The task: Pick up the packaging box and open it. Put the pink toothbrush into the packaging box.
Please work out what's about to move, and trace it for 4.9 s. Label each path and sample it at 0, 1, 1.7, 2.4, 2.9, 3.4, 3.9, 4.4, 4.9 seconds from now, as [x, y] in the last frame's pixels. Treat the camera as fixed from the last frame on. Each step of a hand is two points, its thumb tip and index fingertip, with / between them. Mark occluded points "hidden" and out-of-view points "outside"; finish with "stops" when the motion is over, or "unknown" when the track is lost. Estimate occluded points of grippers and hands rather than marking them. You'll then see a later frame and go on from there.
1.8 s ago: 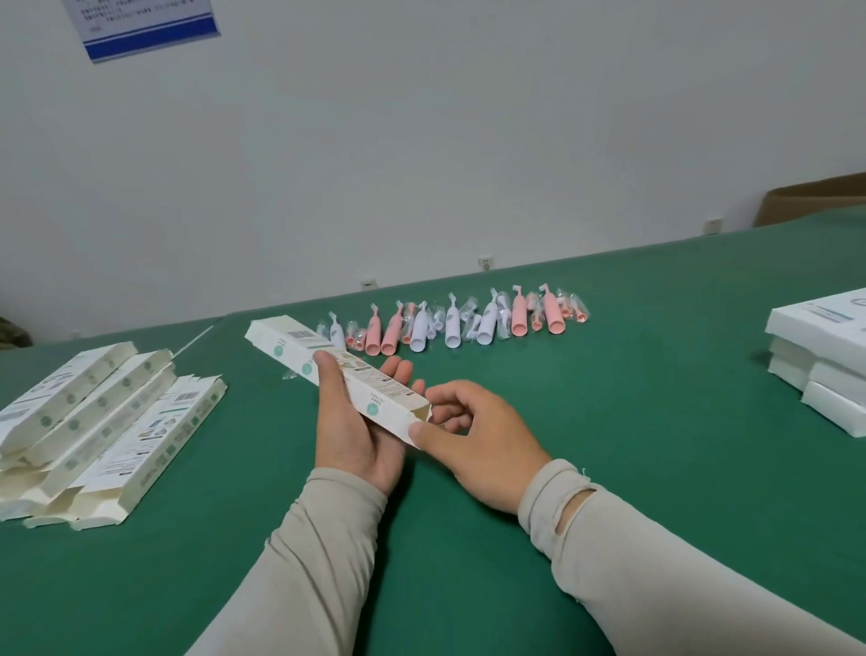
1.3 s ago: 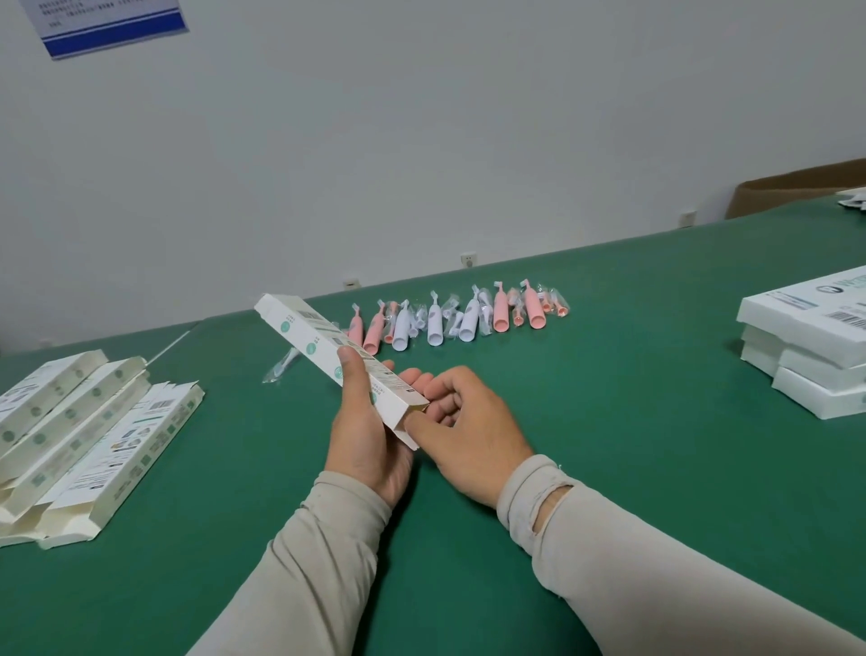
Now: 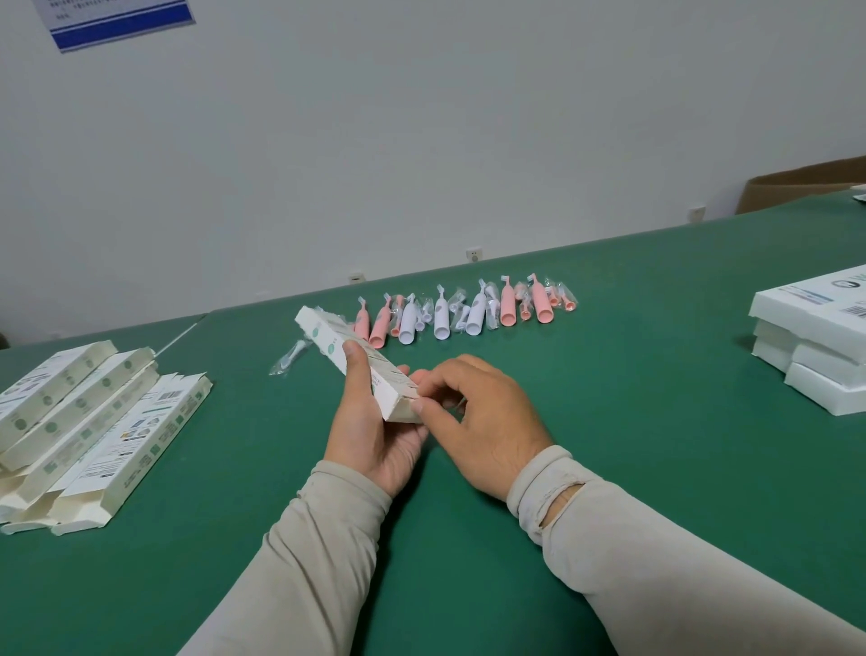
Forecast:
white Wisdent packaging box: [360, 364] [379, 362] [445, 360] [417, 341] [418, 338] [422, 341] [416, 340] [421, 344] [420, 349]
pink electric toothbrush: [541, 300] [541, 300] [541, 300] [541, 300] [531, 291] [558, 289] [537, 385] [488, 403] [555, 297]
left hand: [355, 338]/[409, 355] [366, 335]/[422, 343] [431, 400]/[396, 360] [408, 379]/[368, 359] [409, 373]/[369, 356] [414, 376]/[376, 358] [413, 377]/[372, 361] [415, 386]/[378, 362] [408, 391]/[377, 364]
right hand: [417, 401]/[416, 397] [413, 405]/[456, 413] [513, 329]/[511, 329] [556, 300]/[559, 285] [539, 290]/[531, 299] [568, 301]/[575, 300] [539, 404]/[546, 384] [485, 406]/[497, 395] [547, 318]/[566, 332]

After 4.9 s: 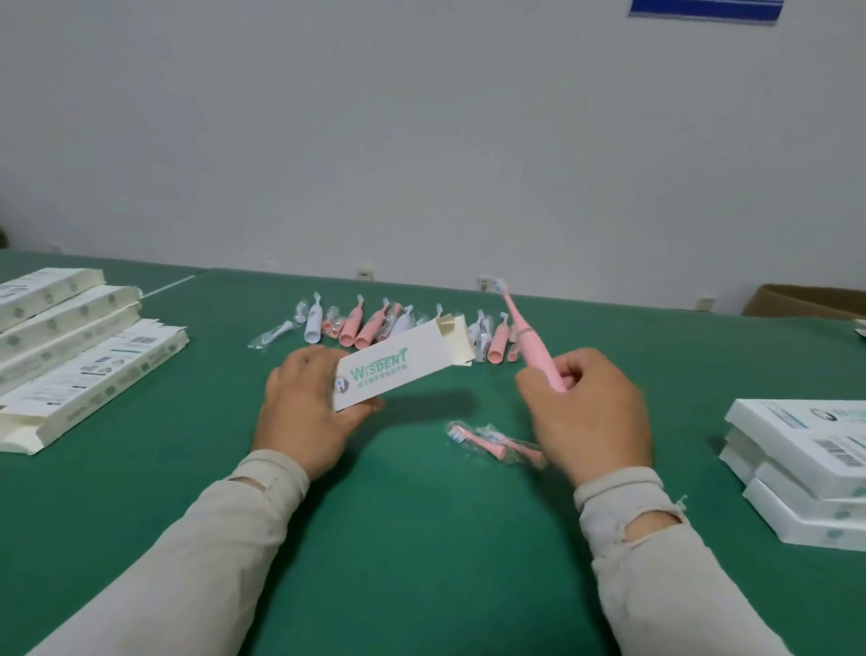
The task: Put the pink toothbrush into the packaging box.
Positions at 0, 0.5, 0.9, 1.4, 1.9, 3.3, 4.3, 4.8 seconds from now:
white Wisdent packaging box: [399, 363] [411, 375] [416, 379] [415, 379] [421, 381] [399, 361] [425, 394] [428, 390]
pink electric toothbrush: [536, 352] [576, 348] [540, 359] [476, 375] [477, 380] hidden hidden hidden
pink brush head in clear wrapper: [516, 448] [516, 448] [516, 448] [516, 448] [516, 448] [509, 440] [497, 369] [495, 365]
left hand: [376, 401]/[353, 366] [386, 414]/[370, 371] [392, 418]/[379, 368] [389, 415]/[372, 368] [394, 418]/[378, 368] [372, 397]/[351, 370] [395, 421]/[385, 371] [400, 422]/[385, 373]
right hand: [527, 368]/[542, 386] [548, 354]/[561, 342] [511, 359]/[516, 362] [516, 364]/[514, 355] [498, 381]/[483, 377] [520, 447]/[519, 420] [491, 376]/[496, 361] [496, 368]/[521, 350]

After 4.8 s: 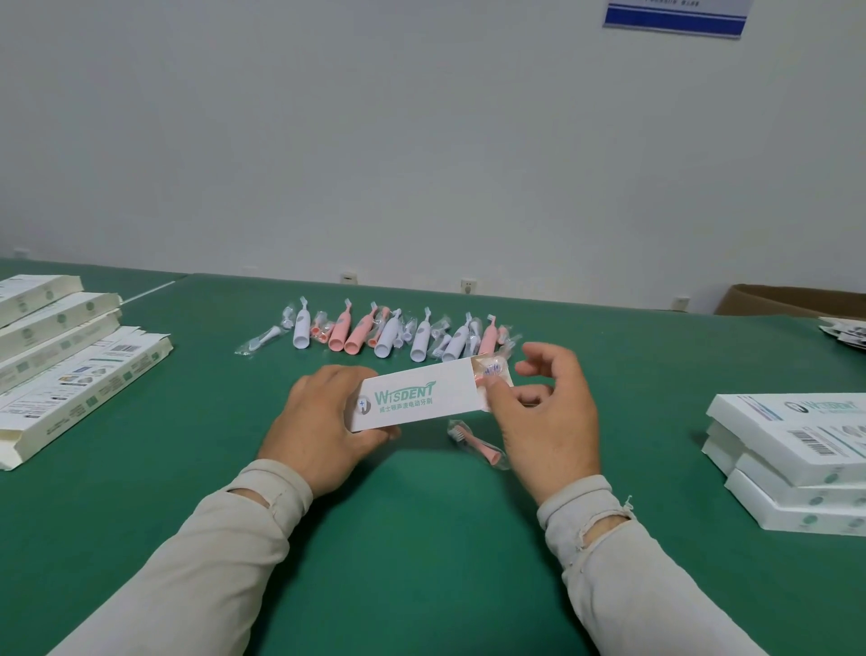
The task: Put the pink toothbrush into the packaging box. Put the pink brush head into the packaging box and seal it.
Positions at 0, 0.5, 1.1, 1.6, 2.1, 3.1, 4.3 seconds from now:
white Wisdent packaging box: [422, 394] [421, 392] [394, 363] [408, 376] [418, 393] stops
pink brush head in clear wrapper: [478, 444] [478, 444] [470, 438] [528, 362] [502, 366] [491, 374] hidden
left hand: [395, 426]/[379, 377] [395, 426]/[380, 376] [362, 398]/[342, 370] [375, 409]/[356, 369] [391, 424]/[375, 374] stops
right hand: [490, 370]/[515, 352] [491, 379]/[490, 370] [473, 429]/[474, 421] [523, 360]/[543, 320] [505, 366]/[508, 354] [510, 366]/[516, 364] [485, 395]/[467, 362]

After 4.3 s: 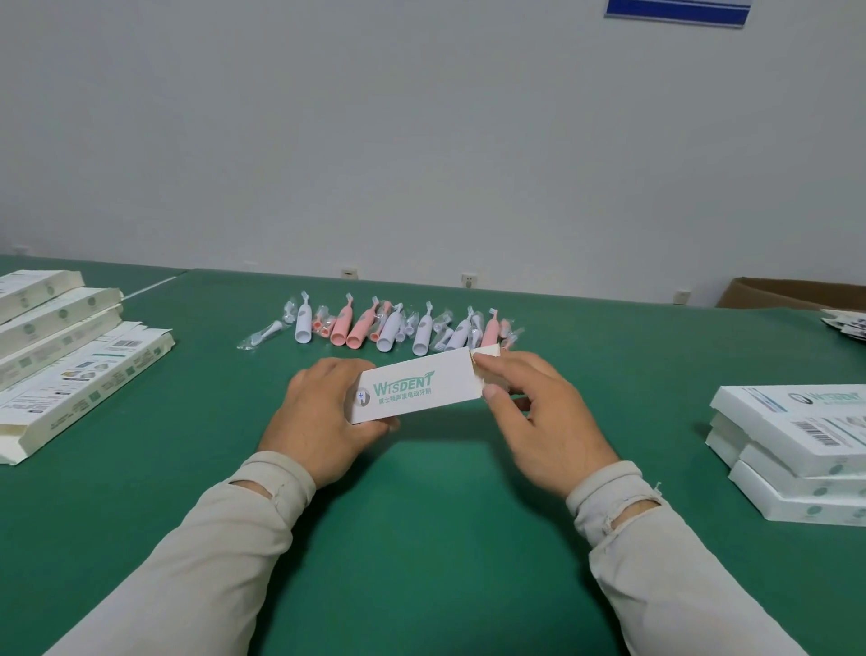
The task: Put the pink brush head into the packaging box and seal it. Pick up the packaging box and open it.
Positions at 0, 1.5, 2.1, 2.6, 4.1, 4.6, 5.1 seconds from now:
white Wisdent packaging box: [419, 384] [445, 373] [512, 421] [796, 355] hidden hidden [763, 382]
white Wisdent packaging box: [81, 383] [81, 383] [81, 383] [81, 383] [81, 383] [101, 371] [225, 348]
left hand: [394, 418]/[377, 368] [394, 418]/[382, 353] [435, 414]/[423, 389] [460, 430]/[463, 426] [281, 412]/[278, 399] [115, 407]/[53, 405] [216, 358]/[194, 361]
right hand: [489, 388]/[471, 355] [510, 372]/[512, 342] [452, 414]/[440, 381] [768, 360]/[775, 345] [350, 443]/[344, 441] [353, 441]/[348, 442] [356, 424]/[352, 426]

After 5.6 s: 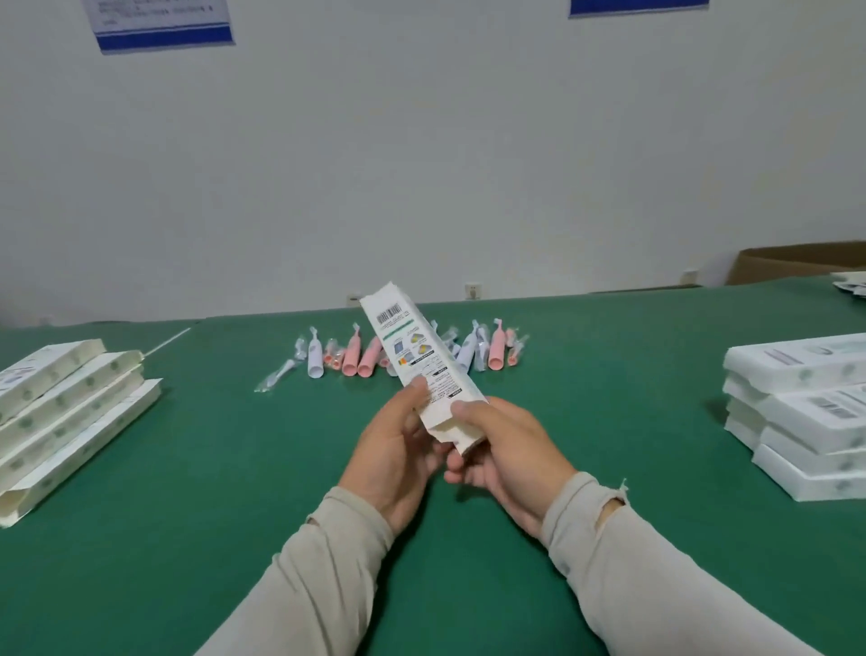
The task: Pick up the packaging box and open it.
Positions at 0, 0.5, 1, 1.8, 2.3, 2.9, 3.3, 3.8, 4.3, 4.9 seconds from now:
white Wisdent packaging box: [424, 365] [354, 413] [350, 413] [355, 412] [348, 415] [347, 419] [347, 417] [354, 412] [394, 416] [447, 405]
left hand: [432, 381]/[457, 389] [349, 360]/[389, 386] [344, 366]/[387, 392] [376, 367]/[416, 383] [363, 362]/[392, 368] [367, 361]/[395, 372] [374, 363]/[393, 371] [375, 367]/[404, 380] [402, 375]/[450, 413] [413, 445]/[390, 398]
right hand: [450, 413]/[435, 418] [435, 431]/[435, 438] [405, 462]/[420, 448] [415, 451]/[423, 445] [418, 451]/[412, 427] [415, 460]/[418, 448] [419, 460]/[400, 442] [415, 447]/[406, 433] [413, 456]/[437, 447] [509, 363]/[500, 376]

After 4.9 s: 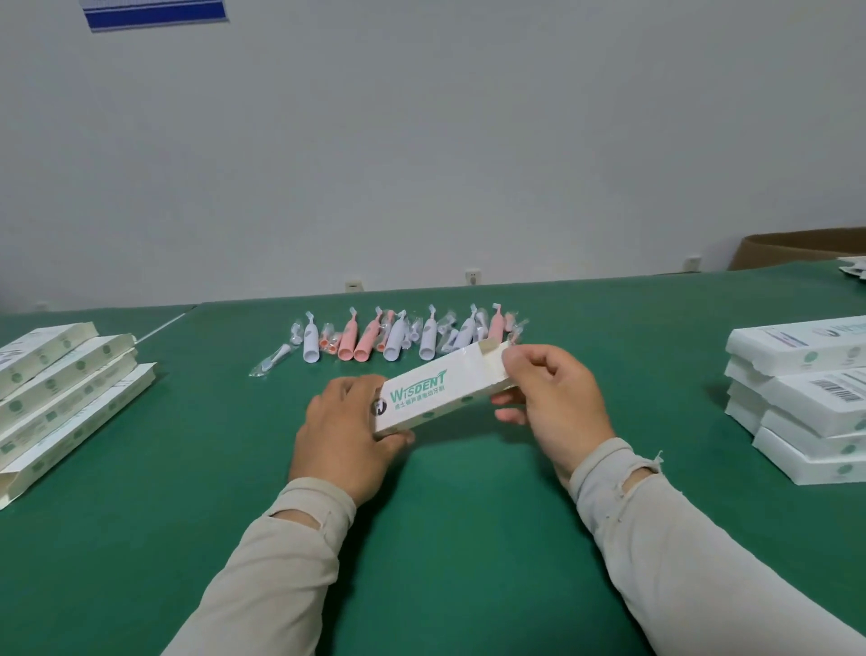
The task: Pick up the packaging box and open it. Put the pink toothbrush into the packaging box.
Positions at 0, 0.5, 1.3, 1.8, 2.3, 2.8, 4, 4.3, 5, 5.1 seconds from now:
white Wisdent packaging box: [442, 387] [438, 382] [415, 387] [417, 386] [382, 351] [385, 353] [386, 356] [410, 382] [425, 391] [425, 395]
pink electric toothbrush: [495, 326] [495, 326] [495, 326] [495, 326] [495, 326] hidden [499, 371] [584, 320] [558, 365] [541, 373]
left hand: [409, 429]/[386, 381] [427, 407]/[394, 392] [408, 415]/[385, 385] [399, 425]/[375, 378] [362, 389]/[331, 368] [367, 388]/[338, 368] [366, 405]/[338, 373] [376, 423]/[358, 376] [397, 431]/[381, 377] [395, 432]/[380, 379]
right hand: [507, 345]/[498, 359] [498, 380]/[504, 372] [475, 400]/[467, 335] [487, 383]/[482, 340] [497, 316]/[490, 301] [508, 343]/[515, 344] [506, 380]/[520, 421] [561, 328]/[559, 367] [487, 375]/[492, 390] [481, 378]/[486, 397]

